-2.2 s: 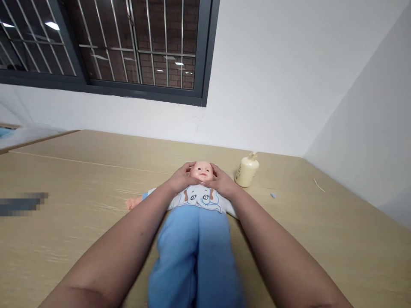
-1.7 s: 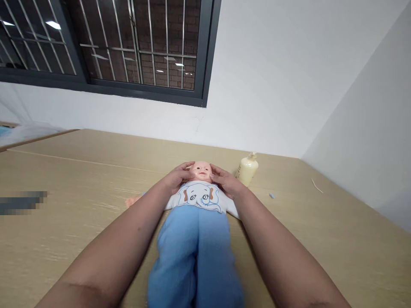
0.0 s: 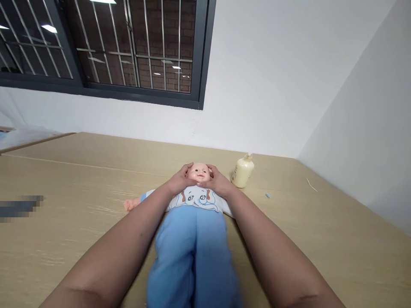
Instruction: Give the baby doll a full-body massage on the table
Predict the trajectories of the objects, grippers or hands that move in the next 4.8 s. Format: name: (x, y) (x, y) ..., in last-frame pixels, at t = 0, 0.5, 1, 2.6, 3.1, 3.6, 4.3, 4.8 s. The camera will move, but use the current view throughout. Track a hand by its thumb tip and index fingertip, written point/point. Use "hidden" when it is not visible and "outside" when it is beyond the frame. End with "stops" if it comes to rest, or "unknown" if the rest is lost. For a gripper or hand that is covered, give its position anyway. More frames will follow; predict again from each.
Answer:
left hand: (200, 184)/(194, 165) (196, 183)/(195, 166) (192, 171)/(193, 167) (208, 144)/(223, 151) (167, 131)/(188, 132) (184, 133)/(205, 138) (189, 140)/(208, 145) (188, 140)/(205, 143)

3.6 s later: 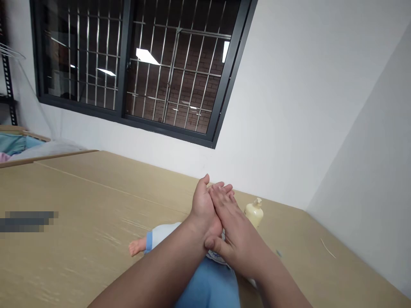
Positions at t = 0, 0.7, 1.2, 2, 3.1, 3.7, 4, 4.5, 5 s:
left hand: (207, 176)/(223, 182) (208, 180)/(223, 187) (207, 181)/(221, 186) (207, 178)/(223, 183) (205, 179)/(222, 182) (194, 170)/(209, 172) (199, 173)/(217, 176) (200, 177)/(215, 183) (198, 174)/(214, 177)
right hand: (200, 241)/(210, 191) (194, 269)/(210, 199) (200, 240)/(212, 195) (199, 283)/(210, 195) (198, 276)/(208, 196) (205, 288)/(204, 207) outside/(203, 203) (201, 257)/(209, 201) outside/(209, 202)

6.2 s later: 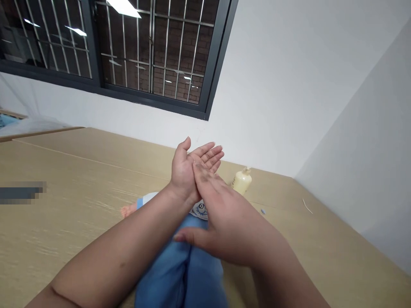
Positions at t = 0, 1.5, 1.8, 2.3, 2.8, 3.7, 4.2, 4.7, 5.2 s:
baby doll in blue and white outfit: (186, 252) (194, 235) (191, 247) (194, 237) (191, 242) (196, 229) (199, 239) (189, 243) (198, 241)
left hand: (189, 138)/(214, 142) (197, 196)/(195, 183) (214, 244)/(217, 207) (196, 227)/(187, 187) (198, 235)/(194, 195) (213, 293)/(237, 244) (202, 231)/(192, 190) (201, 235)/(200, 203) (201, 237)/(191, 192)
right hand: (174, 240)/(193, 161) (198, 239)/(212, 201) (198, 240)/(209, 201) (200, 236)/(212, 198) (178, 260)/(182, 210) (213, 233)/(211, 195) (213, 236)/(212, 195) (170, 288)/(176, 211) (201, 240)/(212, 197)

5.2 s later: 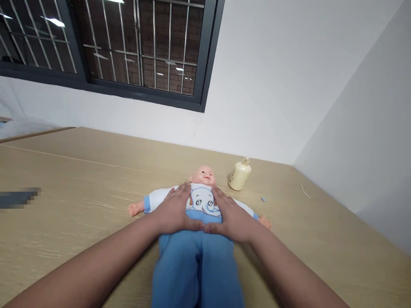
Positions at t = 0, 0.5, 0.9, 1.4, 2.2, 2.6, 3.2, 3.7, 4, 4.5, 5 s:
baby doll in blue and white outfit: (201, 233) (201, 229) (201, 232) (195, 233) (199, 228) (200, 224) stops
left hand: (204, 229)/(192, 186) (215, 256)/(228, 218) (207, 228)/(198, 187) unknown
right hand: (204, 231)/(212, 189) (209, 239)/(215, 194) (210, 240)/(215, 191) (185, 274)/(183, 202) (213, 222)/(220, 196) (240, 221)/(240, 203) (252, 206)/(251, 206) (255, 203)/(254, 203) (256, 199)/(255, 202) (256, 211)/(255, 209) (253, 205)/(257, 209)

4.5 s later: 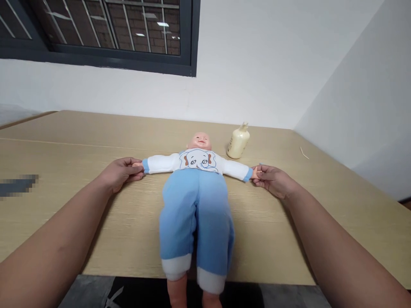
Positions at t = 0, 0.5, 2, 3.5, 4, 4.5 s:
right hand: (255, 175)/(254, 173) (252, 170)/(256, 174) (251, 167)/(256, 173) (253, 163)/(255, 169) (254, 170)/(255, 160) (250, 172)/(254, 171)

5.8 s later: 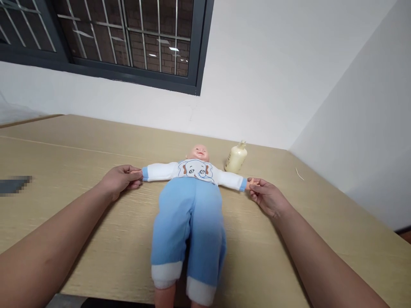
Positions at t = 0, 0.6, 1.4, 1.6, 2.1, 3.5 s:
right hand: (249, 186)/(250, 183) (252, 178)/(251, 178) (246, 187)/(250, 185) (247, 181)/(251, 186) (250, 184)/(250, 178) (205, 182)/(203, 169)

